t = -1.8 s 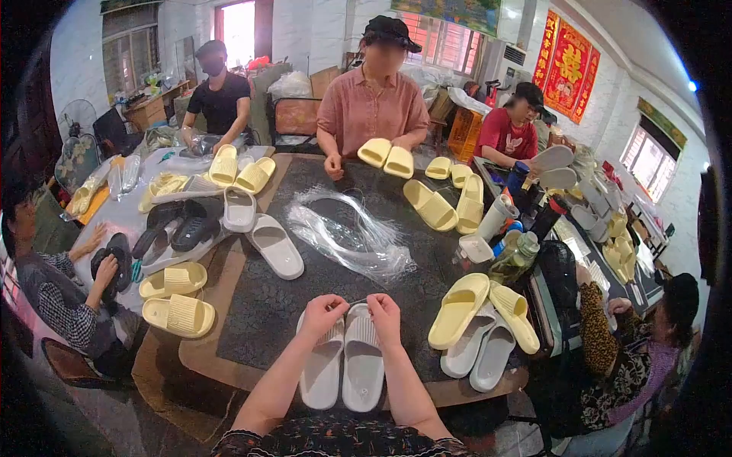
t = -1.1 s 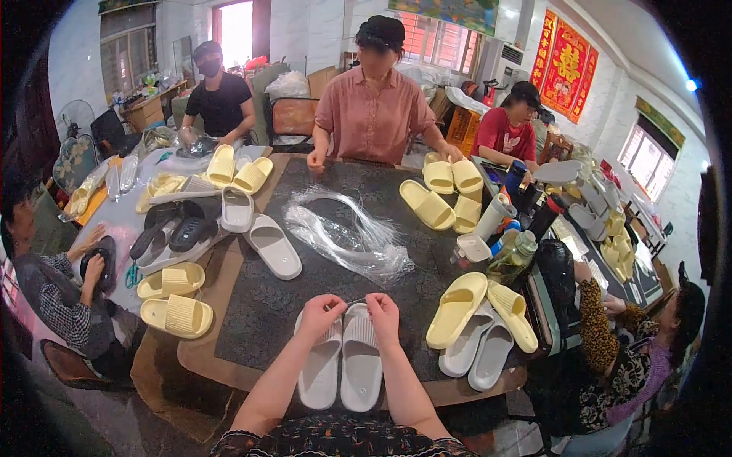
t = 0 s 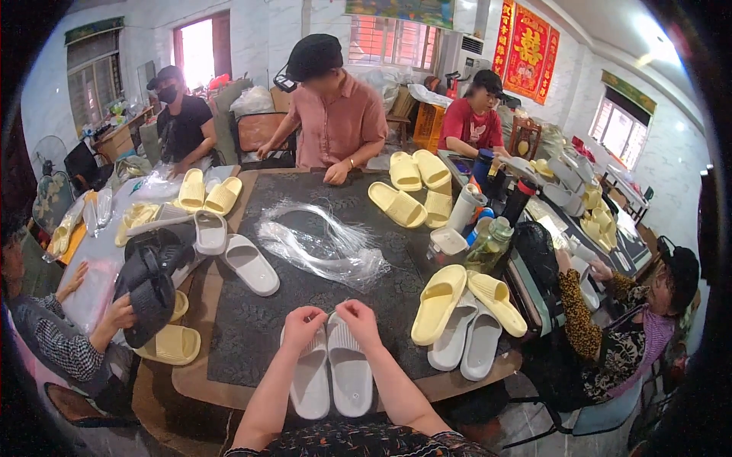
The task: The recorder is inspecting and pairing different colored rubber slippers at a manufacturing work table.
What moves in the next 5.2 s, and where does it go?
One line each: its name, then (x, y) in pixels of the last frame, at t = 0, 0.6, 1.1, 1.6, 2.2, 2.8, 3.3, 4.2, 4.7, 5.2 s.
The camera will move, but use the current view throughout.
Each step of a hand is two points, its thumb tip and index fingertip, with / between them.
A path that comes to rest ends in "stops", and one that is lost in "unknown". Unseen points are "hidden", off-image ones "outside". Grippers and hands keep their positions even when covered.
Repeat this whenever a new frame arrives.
pair of light gray slippers: (331, 364) (330, 365) (332, 366) (343, 370) (488, 293) (485, 294) stops
pair of black slippers: (146, 290) (146, 290) (146, 290) (146, 290) (146, 290) (146, 290) (146, 290) (161, 290) (200, 286) (284, 344)
left hand: (324, 317)/(322, 315) (320, 311)/(320, 311) (320, 309)/(321, 310) (316, 313)/(320, 314) (309, 325)/(306, 324) (311, 325)/(308, 323) (307, 319)/(306, 316) (156, 291)/(152, 286) (198, 289)/(200, 288) (284, 339)/(282, 330)
right hand: (338, 309)/(338, 310) (359, 301)/(361, 297) (335, 366)/(348, 362) (337, 366)/(351, 367) (493, 291)/(500, 293) (480, 307)/(494, 287) (446, 320)/(447, 308) (367, 348)/(366, 345) (369, 346)/(367, 343) (342, 357)/(351, 325)

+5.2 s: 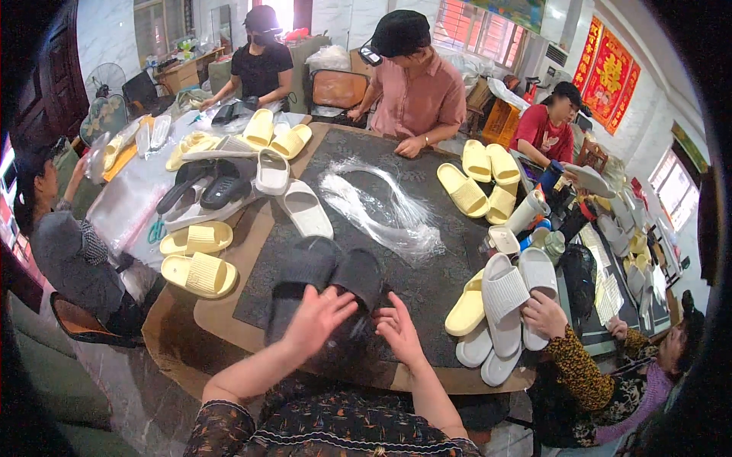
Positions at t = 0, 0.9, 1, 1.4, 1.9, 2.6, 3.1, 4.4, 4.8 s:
pair of black slippers: (324, 299) (370, 333) stops
left hand: (329, 294)/(327, 284) (365, 338)/(373, 334) (363, 337)/(366, 328) (371, 288)/(369, 279) (375, 270)/(374, 267) (380, 276)/(379, 273) (381, 279)/(381, 277) (382, 279)/(383, 281) (381, 281)/(383, 284)
right hand: (377, 326)/(393, 296) (415, 320)/(427, 302) (413, 308)/(423, 293) (393, 276)/(393, 271) (385, 282)/(388, 278) (394, 277)/(394, 276) (390, 281)/(391, 279) stops

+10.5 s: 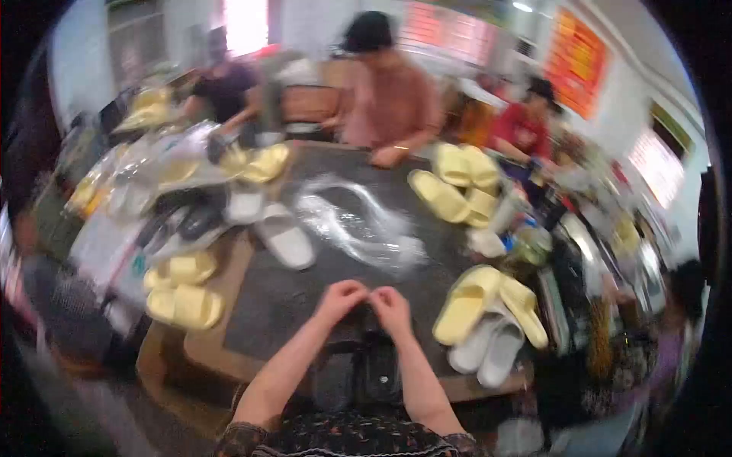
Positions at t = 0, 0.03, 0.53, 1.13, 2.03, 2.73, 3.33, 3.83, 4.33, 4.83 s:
left hand: (361, 293)/(363, 293) (364, 293)/(366, 293) (372, 295)/(372, 295) (368, 293)/(369, 293) (371, 292)/(373, 295) stops

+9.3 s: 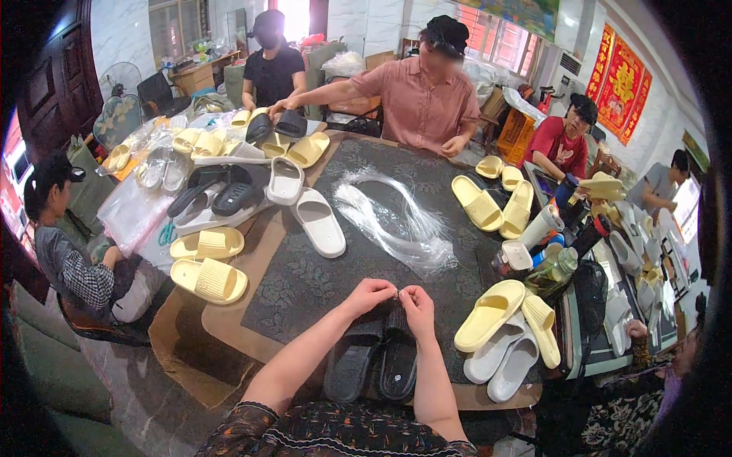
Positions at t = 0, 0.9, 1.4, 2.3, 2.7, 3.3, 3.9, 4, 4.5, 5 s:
pair of black slippers: (373, 353) (375, 353) (381, 353) (379, 347) (379, 346) (420, 333) (518, 320) stops
pair of yellow slippers: (208, 264) (208, 264) (208, 264) (207, 264) (224, 273) (294, 330) (371, 336) stops
left hand: (394, 291)/(396, 295) (390, 281)/(393, 286) (387, 279)/(391, 285) (192, 271)/(183, 252) (221, 273)/(214, 268) (291, 327)/(278, 328) (374, 351)/(368, 331) (361, 353)/(358, 333) (343, 317)/(341, 302) (373, 290)/(370, 283)
right hand: (402, 292)/(402, 293) (413, 290)/(416, 285) (372, 349)/(395, 343) (377, 349)/(391, 344) (381, 348)/(392, 345) (431, 351)/(438, 345) (513, 322)/(535, 308) (503, 323)/(530, 314) (443, 328)/(457, 309) (389, 291)/(392, 283)

